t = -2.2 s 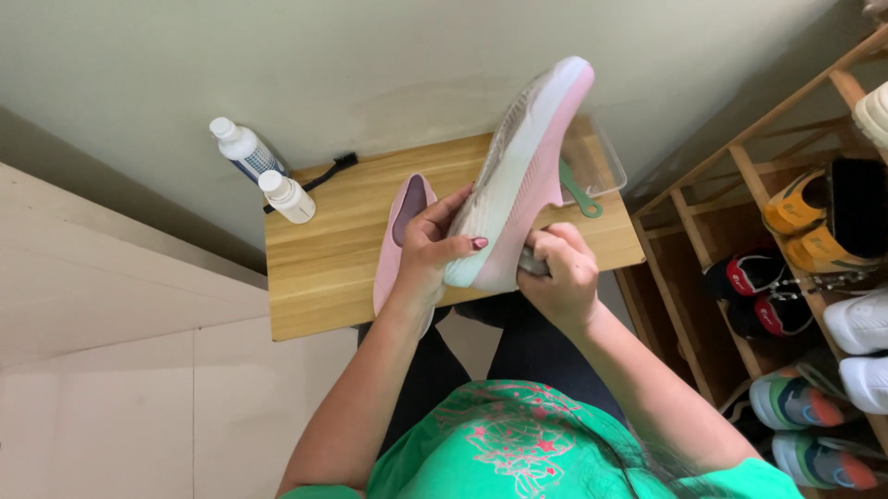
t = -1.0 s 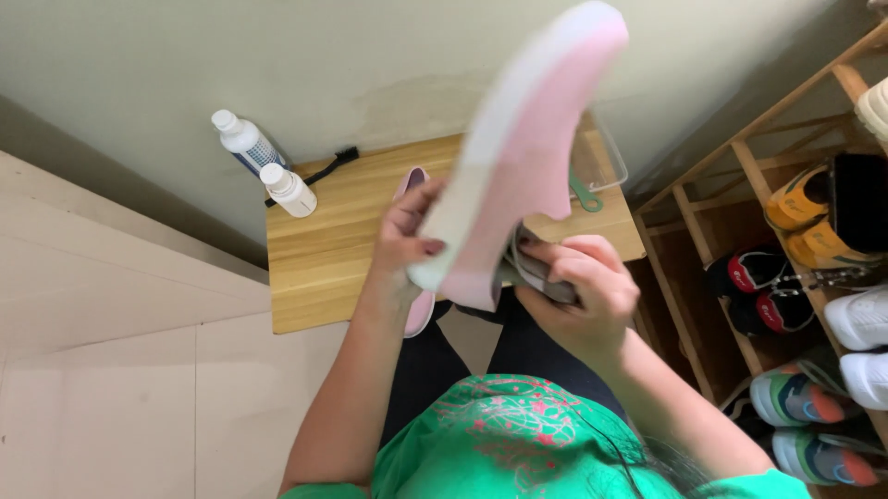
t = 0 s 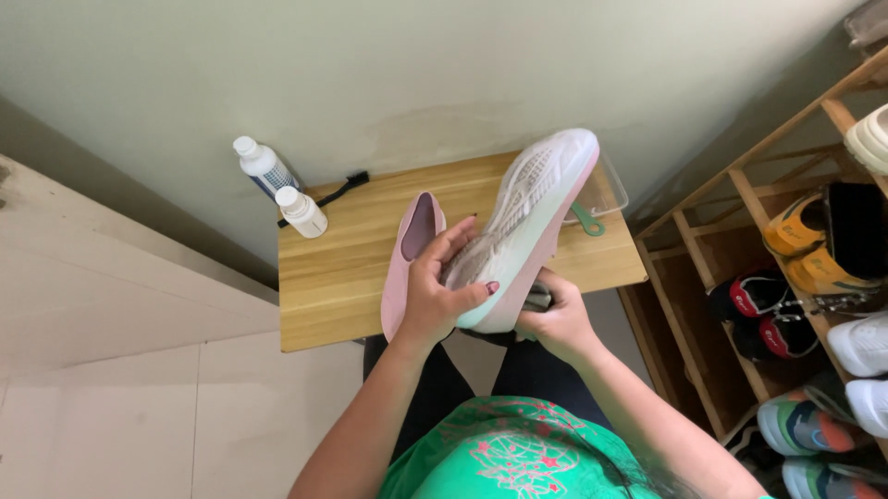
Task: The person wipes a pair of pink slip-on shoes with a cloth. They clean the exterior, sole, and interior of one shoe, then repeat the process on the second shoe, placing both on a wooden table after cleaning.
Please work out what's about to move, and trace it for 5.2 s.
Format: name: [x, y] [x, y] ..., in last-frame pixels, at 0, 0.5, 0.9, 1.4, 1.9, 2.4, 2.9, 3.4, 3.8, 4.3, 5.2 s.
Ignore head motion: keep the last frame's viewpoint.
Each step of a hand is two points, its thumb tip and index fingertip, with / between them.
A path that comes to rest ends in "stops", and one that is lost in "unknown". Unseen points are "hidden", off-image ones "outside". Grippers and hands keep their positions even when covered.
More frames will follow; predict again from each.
pink slip-on shoe: [524, 230] [522, 231] [516, 234] [524, 238] [508, 238] [523, 243] [513, 242] [525, 249] [522, 237] [513, 236] [490, 180]
gray cleaning cloth: [537, 298] [548, 294] [537, 306] [537, 306] [542, 288] [539, 300] [544, 290] [536, 307] [543, 295] [551, 278] [599, 269]
left hand: [500, 290]/[473, 218] [519, 290]/[484, 241] [516, 286]/[472, 237] [511, 288]/[444, 219] [503, 278]/[469, 240] [509, 292]/[456, 225] [498, 282]/[472, 244] [505, 299]/[467, 234] [489, 324]/[479, 248] [514, 313]/[495, 254] [414, 243]/[449, 206]
right hand: [502, 314]/[516, 296] [530, 284]/[538, 267] [508, 324]/[508, 308] [500, 316]/[509, 302] [524, 297]/[523, 271] [494, 323]/[494, 307] [526, 277]/[530, 264] [500, 329]/[494, 311] [504, 316]/[510, 295] [532, 279]/[536, 277] [576, 288]/[616, 276]

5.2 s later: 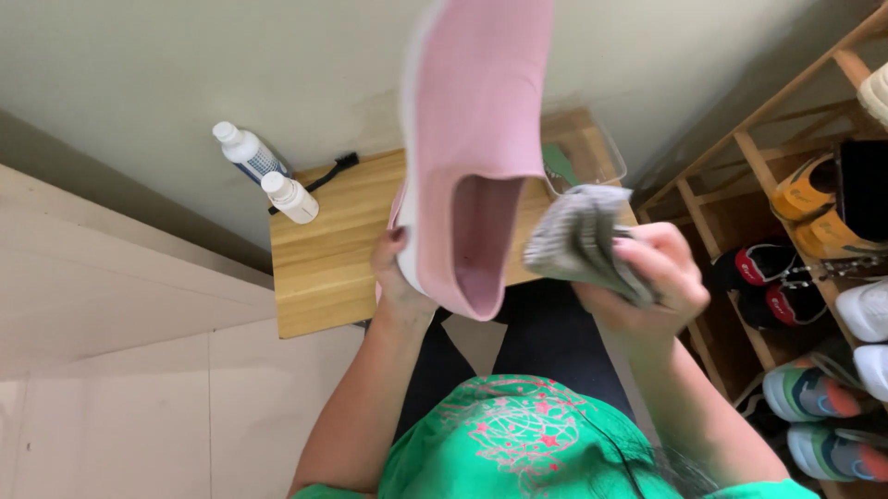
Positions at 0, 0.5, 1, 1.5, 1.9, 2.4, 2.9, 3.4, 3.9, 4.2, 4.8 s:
pink slip-on shoe: [475, 152] [452, 158] [440, 170] [428, 171] [420, 177] [468, 202] [463, 195] [544, 219] [541, 211] [538, 227] [525, 232]
gray cleaning cloth: [586, 241] [515, 241] [519, 238] [519, 238] [519, 238] [528, 240] [563, 244] [562, 282] [559, 288] [549, 307] [548, 305]
left hand: [397, 223]/[434, 182] [390, 242]/[422, 207] [385, 251]/[402, 187] [377, 253]/[405, 228] [381, 252]/[408, 226] [420, 280]/[434, 254] [444, 271]/[441, 238] [517, 287]/[503, 223] [517, 274]/[502, 223] [515, 284]/[497, 229] [506, 280]/[491, 233]
right hand: [565, 263]/[606, 248] [510, 258]/[518, 224] [792, 206]/[851, 195] [816, 212]/[864, 202] [618, 249]/[625, 228] [511, 267]/[539, 234] [549, 277]/[566, 238] [540, 291]/[545, 282] [552, 274]/[537, 271] [529, 301]/[528, 292] [531, 310]/[529, 304]

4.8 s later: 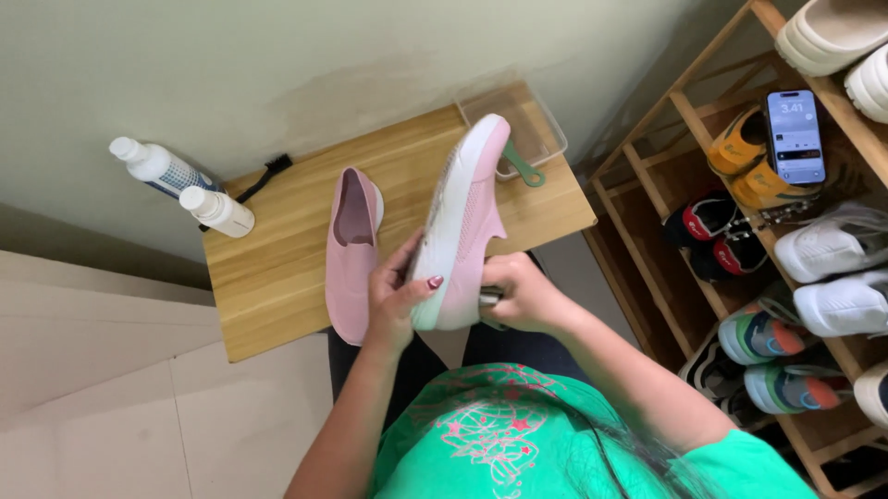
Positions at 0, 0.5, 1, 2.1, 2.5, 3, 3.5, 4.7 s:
pink slip-on shoe: [461, 225] [444, 212] [440, 262] [418, 242] [428, 242] [431, 242] [422, 244] [423, 236]
gray cleaning cloth: [491, 298] [488, 285] [461, 252] [464, 230] [468, 268] [474, 246] [459, 250] [515, 237]
left hand: [446, 278]/[428, 229] [436, 277]/[418, 229] [439, 294]/[411, 250] [431, 287]/[391, 244] [435, 292]/[401, 245] [438, 291]/[394, 235] [425, 291]/[381, 236] [426, 290]/[381, 234]
right hand: [478, 302]/[475, 298] [481, 299]/[471, 274] [472, 265]/[476, 221] [465, 239]/[471, 215] [459, 258]/[472, 258] [477, 247]/[464, 228] [477, 248]/[459, 240] [457, 242]/[435, 235]

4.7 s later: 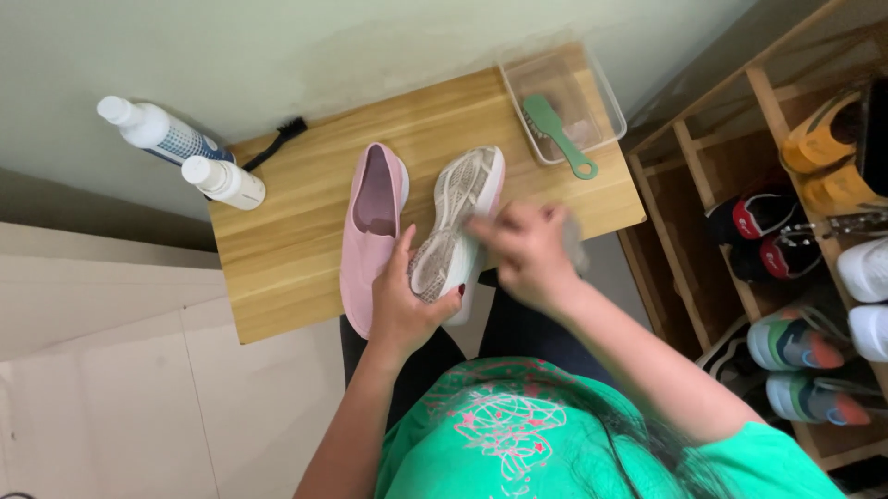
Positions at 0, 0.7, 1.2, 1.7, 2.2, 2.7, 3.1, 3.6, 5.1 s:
pink slip-on shoe: [458, 230] [459, 230] [458, 226] [462, 234] [456, 258] [466, 207] [466, 206] [462, 220] [459, 225]
gray cleaning cloth: [569, 247] [481, 230] [475, 232] [532, 218] [512, 256] [468, 282] [467, 273] [563, 214] [516, 260]
left hand: [458, 293]/[409, 222] [456, 296]/[405, 222] [458, 298]/[406, 222] [459, 302]/[414, 226] [436, 294]/[404, 233] [451, 276]/[399, 220] [458, 276]/[393, 222] [459, 275]/[395, 223] [447, 285]/[440, 238]
right hand: [494, 238]/[472, 230] [507, 228]/[482, 217] [499, 240]/[478, 232] [521, 181]/[505, 163] [499, 216]/[481, 200] [479, 258]/[452, 250] [480, 242]/[453, 234] [494, 207]/[463, 190] [491, 194]/[478, 177]

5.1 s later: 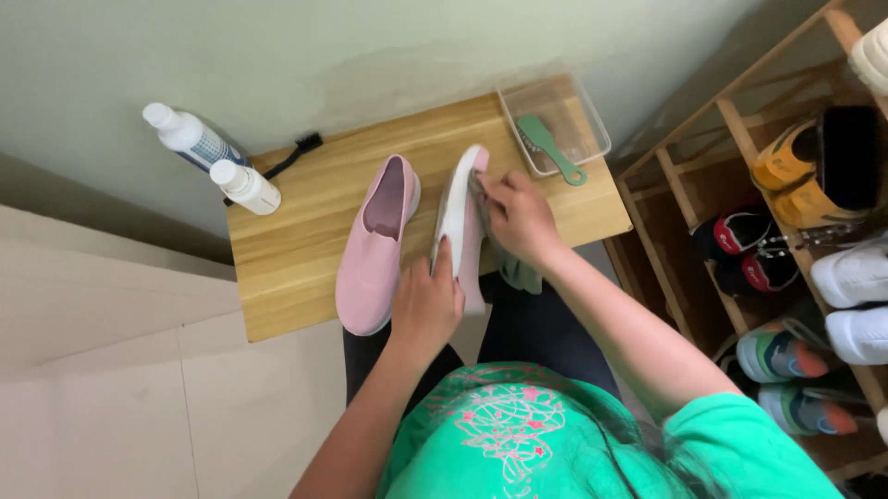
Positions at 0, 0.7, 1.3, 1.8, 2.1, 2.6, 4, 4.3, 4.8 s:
pink slip-on shoe: [462, 229] [458, 235] [458, 237] [462, 234] [455, 238] [456, 238] [459, 247] [455, 254] [456, 255]
gray cleaning cloth: [513, 263] [516, 269] [482, 161] [507, 217] [472, 188] [530, 233] [524, 301] [463, 240] [469, 223]
left hand: [450, 284]/[444, 240] [455, 268]/[438, 238] [455, 267]/[442, 238] [453, 269]/[440, 240] [450, 267]/[435, 239] [436, 276]/[435, 240] [440, 280]/[440, 241] [444, 282]/[415, 232] [443, 283]/[406, 228]
right hand: [490, 203]/[479, 188] [482, 208]/[477, 175] [481, 166]/[484, 141] [483, 162]/[488, 138] [472, 183]/[472, 171] [464, 228]/[454, 216] [451, 315]/[451, 320] [464, 256]/[459, 217] [469, 240]/[458, 213]

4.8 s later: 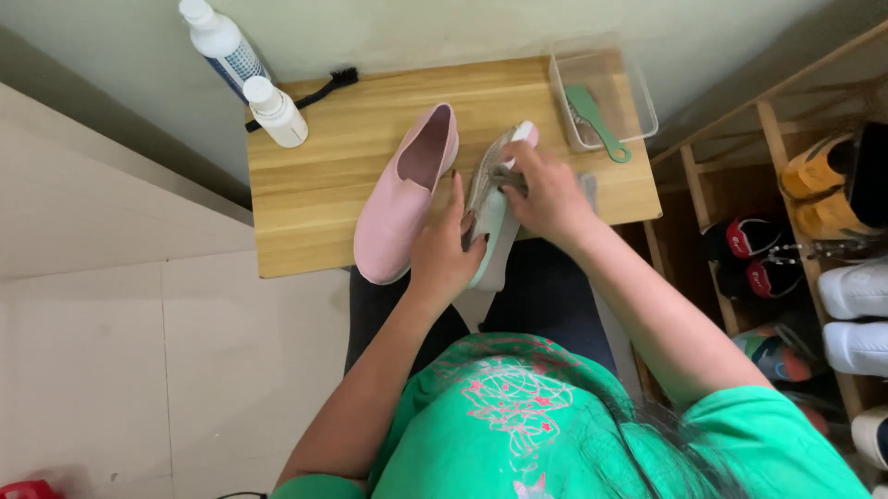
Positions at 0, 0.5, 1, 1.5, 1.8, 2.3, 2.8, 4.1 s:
gray cleaning cloth: [509, 180] [509, 174] [543, 249] [488, 201] [494, 195] [525, 166] [540, 244] [543, 249]
left hand: [482, 236]/[451, 173] [485, 239]/[447, 175] [484, 240]/[447, 177] [480, 238]/[444, 176] [484, 238]/[443, 179] [483, 237]/[446, 183] [486, 237]/[448, 184] [534, 138]/[509, 83]
right hand: [506, 198]/[500, 167] [509, 182]/[505, 168] [506, 186]/[504, 176] [494, 200]/[491, 178] [496, 189]/[491, 172] [511, 177]/[518, 161] [500, 184]/[504, 190] [513, 216]/[516, 208]

